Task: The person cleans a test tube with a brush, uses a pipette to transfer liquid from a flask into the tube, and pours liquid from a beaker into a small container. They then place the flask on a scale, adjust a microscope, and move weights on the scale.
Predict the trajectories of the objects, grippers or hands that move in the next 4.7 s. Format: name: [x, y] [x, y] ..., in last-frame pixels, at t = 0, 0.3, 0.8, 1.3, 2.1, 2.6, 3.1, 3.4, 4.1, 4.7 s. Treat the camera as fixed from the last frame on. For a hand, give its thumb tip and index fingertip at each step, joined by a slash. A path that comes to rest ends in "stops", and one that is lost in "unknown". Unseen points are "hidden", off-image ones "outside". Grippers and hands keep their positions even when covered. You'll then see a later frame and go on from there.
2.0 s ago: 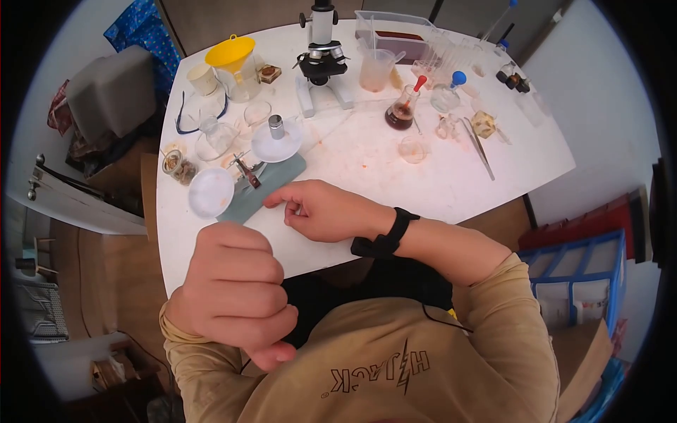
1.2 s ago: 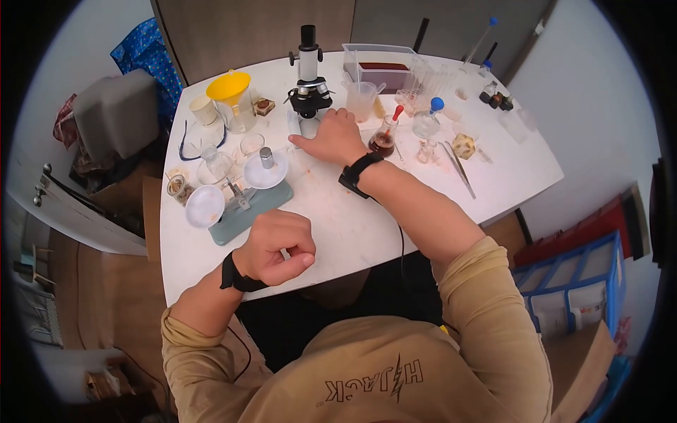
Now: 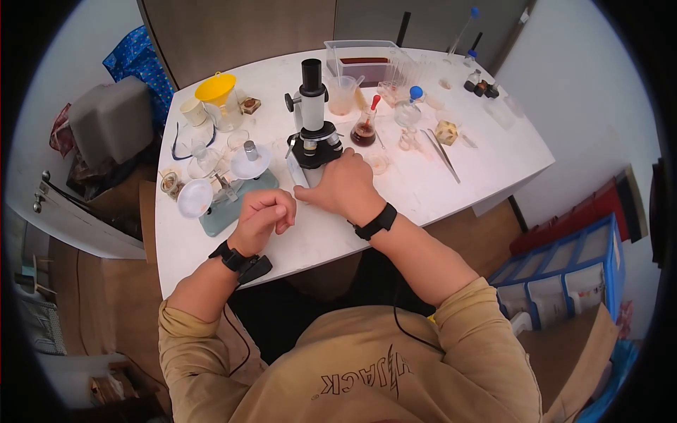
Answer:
glass microscope slide: [376, 162] [376, 162] [376, 162] [376, 163] [344, 176] [337, 165] [335, 164] [332, 165] stops
left hand: [283, 207]/[287, 223] [278, 193]/[282, 213] [273, 185]/[277, 206] [268, 181]/[275, 203] [268, 182]/[277, 202] unknown
right hand: [301, 193]/[338, 174] [310, 205]/[345, 184] [399, 169]/[396, 150] [395, 165]/[387, 155] [365, 173]/[357, 157] [356, 167]/[347, 149] [356, 167]/[350, 152] [352, 173]/[348, 159] [351, 173]/[347, 154] [353, 172]/[346, 151]

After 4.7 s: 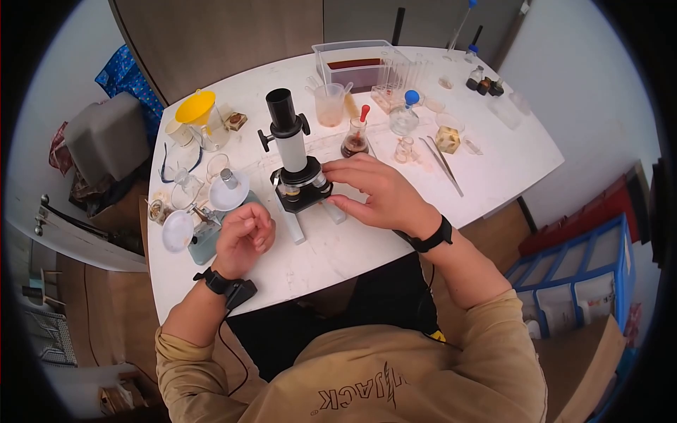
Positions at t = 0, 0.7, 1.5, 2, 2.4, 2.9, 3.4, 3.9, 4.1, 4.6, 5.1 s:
left hand: [248, 217]/[261, 229] [261, 218]/[268, 207] [258, 227]/[273, 203] [259, 227]/[275, 203] [259, 229]/[274, 203] [264, 226]/[276, 205] [271, 233]/[277, 196] [266, 235]/[272, 197] [265, 233]/[271, 197] [264, 232]/[270, 195] [266, 228]/[270, 195]
right hand: [336, 200]/[327, 177] [338, 177]/[337, 179] [332, 180]/[334, 176] [332, 180]/[333, 177] [341, 185]/[335, 179] [341, 195]/[336, 187] [334, 199]/[331, 189] [328, 204]/[330, 197] [328, 204]/[330, 197] [330, 205]/[329, 198] [321, 139]/[314, 117]

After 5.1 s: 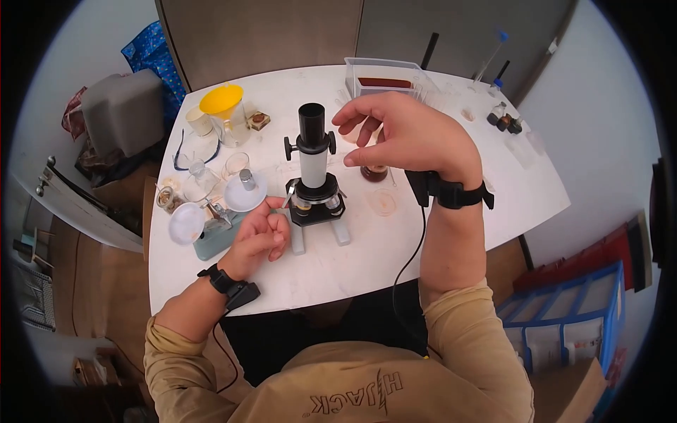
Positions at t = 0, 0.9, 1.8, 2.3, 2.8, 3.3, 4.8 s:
black and white microscope: [314, 185] [314, 180] [315, 184] [321, 179] [322, 166] stops
left hand: [280, 236]/[287, 203] [282, 237]/[297, 228] [315, 231]/[312, 215] [317, 224]/[314, 207] [310, 205]/[310, 182] [307, 206]/[302, 190] [313, 202]/[306, 211]
right hand: [352, 159]/[347, 135] [337, 149]/[339, 137] [340, 153]/[337, 135] [342, 146]/[336, 128] [344, 133]/[337, 118] [343, 129]/[340, 117] [342, 125]/[338, 114]

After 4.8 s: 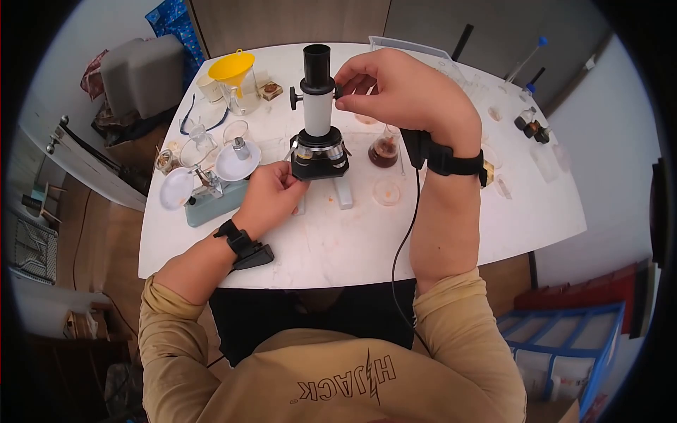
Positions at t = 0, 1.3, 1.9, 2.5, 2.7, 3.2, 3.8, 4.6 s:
left hand: [309, 180]/[302, 188] [313, 181]/[305, 188] [316, 181]/[308, 184] [316, 181]/[308, 184] [315, 181]/[308, 185] [315, 181]/[304, 188] [314, 182]/[305, 186] [304, 186]/[288, 171]

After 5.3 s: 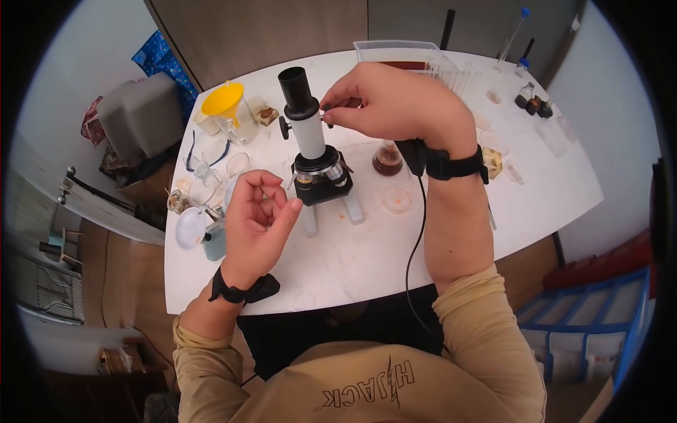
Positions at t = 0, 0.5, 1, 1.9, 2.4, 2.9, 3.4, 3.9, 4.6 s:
left hand: [299, 206]/[283, 189] [333, 188]/[306, 147] [337, 178]/[306, 151] [276, 165]/[279, 148] [297, 196]/[285, 158] [300, 195]/[293, 160] stops

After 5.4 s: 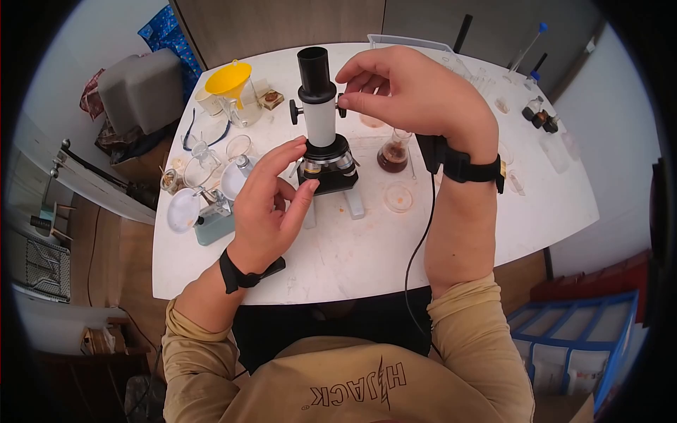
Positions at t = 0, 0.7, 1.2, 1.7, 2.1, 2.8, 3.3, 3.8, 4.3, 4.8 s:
right hand: [350, 100]/[346, 83] [350, 98]/[351, 86] [351, 101]/[349, 88] [349, 104]/[349, 89] [344, 109]/[348, 90] [352, 113]/[346, 97] [352, 112]/[347, 99] stops

